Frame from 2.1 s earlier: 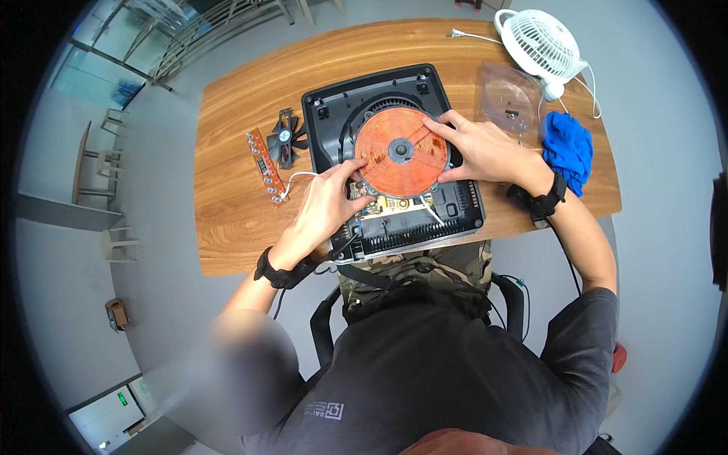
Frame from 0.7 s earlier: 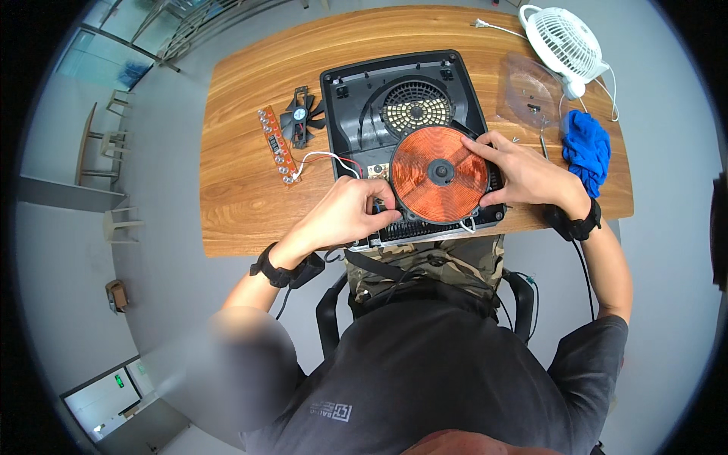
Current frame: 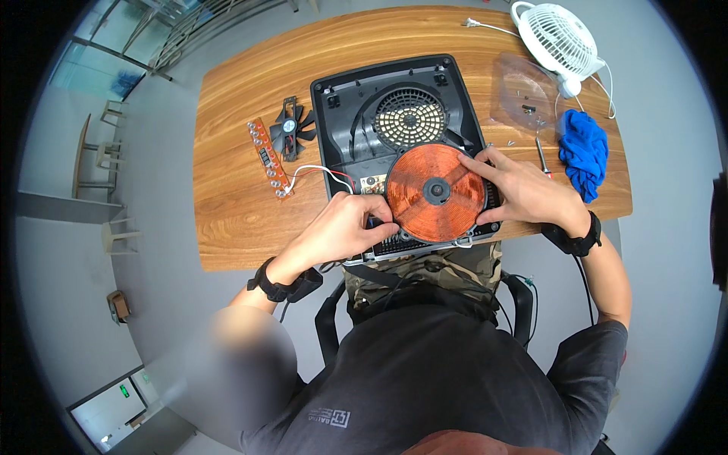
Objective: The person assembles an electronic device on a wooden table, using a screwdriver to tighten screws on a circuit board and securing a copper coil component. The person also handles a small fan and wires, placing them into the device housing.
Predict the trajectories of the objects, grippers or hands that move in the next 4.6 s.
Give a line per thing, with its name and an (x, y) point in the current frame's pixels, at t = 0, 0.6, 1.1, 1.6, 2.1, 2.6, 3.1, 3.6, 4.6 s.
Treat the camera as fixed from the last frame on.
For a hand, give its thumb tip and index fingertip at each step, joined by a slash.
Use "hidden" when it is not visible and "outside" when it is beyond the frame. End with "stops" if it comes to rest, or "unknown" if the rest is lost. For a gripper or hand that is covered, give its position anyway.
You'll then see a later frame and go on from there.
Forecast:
round copper induction coil: (436, 191) (435, 196) (433, 181) (428, 160) (398, 157) (395, 174) (399, 182) (406, 178) (410, 178)
left hand: (393, 230)/(385, 225) (392, 220)/(381, 219) (385, 197)/(373, 197) (377, 167)/(369, 149) (354, 170)/(346, 144) (347, 175)/(351, 172) (355, 180)/(351, 193) (363, 183)/(359, 198) (370, 187)/(356, 206)
right hand: (485, 224)/(462, 155) (479, 229)/(466, 163) (476, 218)/(467, 148) (470, 199)/(466, 129) (450, 177)/(422, 111) (454, 149)/(414, 123) (449, 157)/(422, 130) (450, 145)/(420, 119) (452, 137)/(432, 124)

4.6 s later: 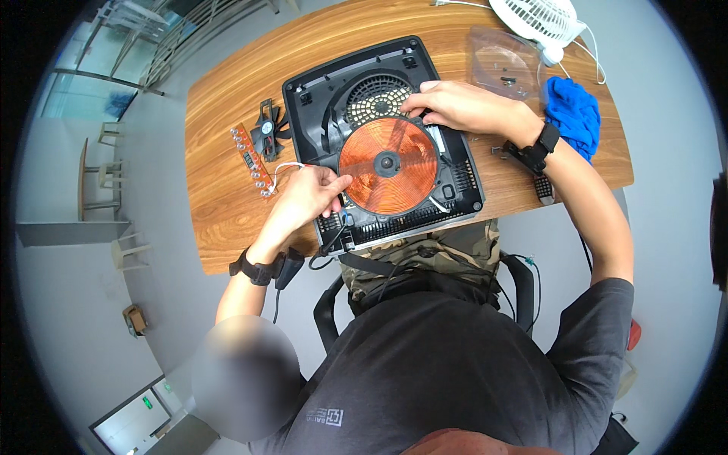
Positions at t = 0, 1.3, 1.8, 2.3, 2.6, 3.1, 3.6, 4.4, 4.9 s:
left hand: (349, 178)/(338, 197) (349, 177)/(336, 180) (350, 177)/(337, 181) (350, 177)/(336, 182) (350, 177)/(337, 180) (353, 179)/(340, 189) (353, 179)/(340, 187) (353, 174)/(343, 182) (333, 161)/(329, 174)
right hand: (426, 118)/(404, 107) (429, 123)/(412, 111) (430, 128)/(413, 117) (440, 136)/(425, 129) (439, 138)/(431, 132) (439, 137)/(434, 132) (447, 144)/(431, 132) (419, 132)/(408, 109) (413, 134)/(404, 115)

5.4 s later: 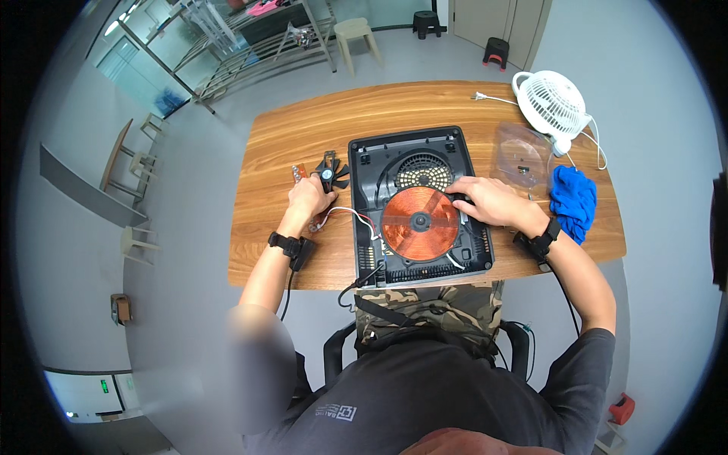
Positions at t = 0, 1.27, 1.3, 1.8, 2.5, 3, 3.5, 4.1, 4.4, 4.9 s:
small black cooling fan: (328, 174) (421, 155) (421, 158) (421, 173) (420, 173) (419, 173) (418, 174) (421, 175) stops
left hand: (335, 194)/(316, 187) (404, 168)/(398, 156) (405, 171)/(399, 158) (405, 185)/(400, 174) (404, 185)/(400, 171) (404, 183)/(400, 170) (401, 183)/(399, 171) (404, 184)/(405, 171) (404, 185)/(405, 171) (378, 179)/(392, 166)
right hand: (457, 203)/(452, 192) (456, 156)/(450, 135) (455, 158)/(449, 137) (450, 176)/(446, 162) (466, 164)/(461, 161) (462, 167)/(456, 163) (462, 168)/(456, 164) (459, 174)/(456, 168) stops

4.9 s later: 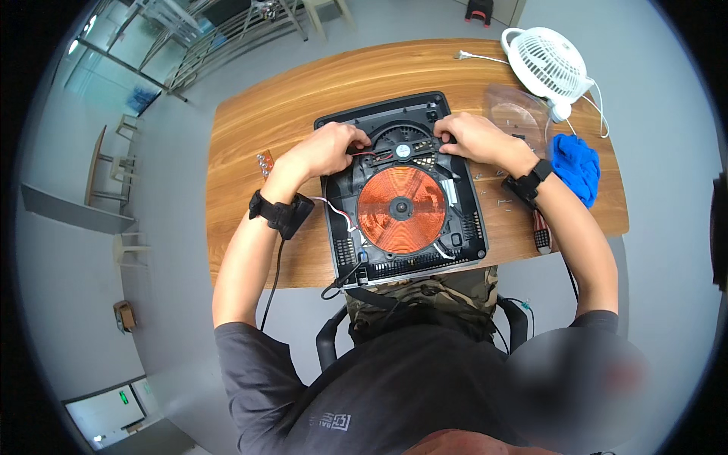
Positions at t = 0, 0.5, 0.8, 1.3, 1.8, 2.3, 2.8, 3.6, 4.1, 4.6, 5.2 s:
red-handled screwdriver: (540, 230) (540, 230) (540, 230) (540, 230) (540, 230) (540, 230) (540, 230) (540, 230) (540, 230) (540, 230) (538, 211)
left hand: (351, 159)/(366, 143) (356, 166)/(354, 152) (365, 168)/(362, 150) (366, 164)/(358, 151) (365, 166)/(360, 151) (366, 167)/(359, 152) (366, 168)/(359, 151) (367, 166)/(361, 150) (342, 154)/(335, 150) (283, 167)/(274, 168) (317, 146)/(307, 148)
right hand: (444, 150)/(444, 137) (447, 149)/(444, 135) (446, 149)/(445, 136) (445, 150)/(446, 138) (446, 149)/(448, 139) (445, 150)/(447, 139) (446, 150)/(447, 138) (448, 152)/(443, 137) (456, 152)/(450, 138) (463, 156)/(467, 151) (531, 214)/(546, 204)

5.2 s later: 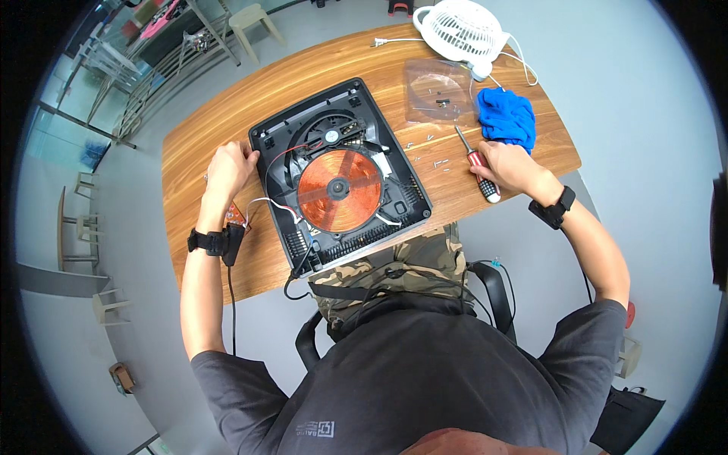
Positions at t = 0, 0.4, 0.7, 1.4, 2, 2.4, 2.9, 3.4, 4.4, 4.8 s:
left hand: (255, 154)/(246, 158) (327, 131)/(319, 129) (405, 140)/(403, 135) (416, 148)/(414, 146) (399, 130)/(398, 124) (328, 113)/(328, 111) (316, 135)/(315, 138) (411, 137)/(407, 136) (432, 147)/(428, 147) (400, 126)/(399, 126)
right hand: (472, 170)/(486, 157) (474, 178)/(488, 164) (473, 178)/(483, 171) stops

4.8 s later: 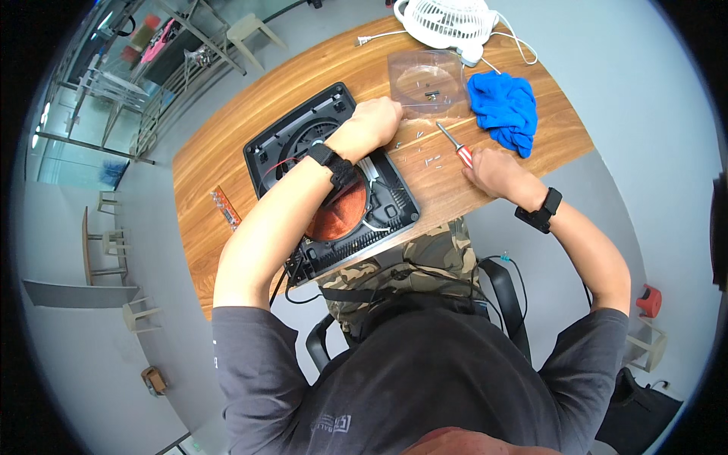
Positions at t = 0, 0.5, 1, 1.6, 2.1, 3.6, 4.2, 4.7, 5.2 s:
red-handled screwdriver: (463, 154) (463, 155) (463, 154) (463, 119) (379, 92) (375, 100) (370, 101) (345, 90) (339, 92)
left hand: (390, 125)/(390, 126) (401, 139)/(401, 138) (402, 129)/(401, 131) (340, 124)/(337, 122) (333, 127)/(338, 121) (341, 125)/(344, 121) (344, 124)/(344, 118) (347, 125)/(342, 125) (346, 126)/(345, 128)
right hand: (467, 169)/(480, 165) (464, 171)/(479, 162) (464, 171)/(480, 163) (468, 130)/(481, 119) (387, 99)/(394, 76) (387, 104)/(392, 86) (381, 106)/(388, 85) (356, 92)/(344, 71) (348, 88)/(341, 68)

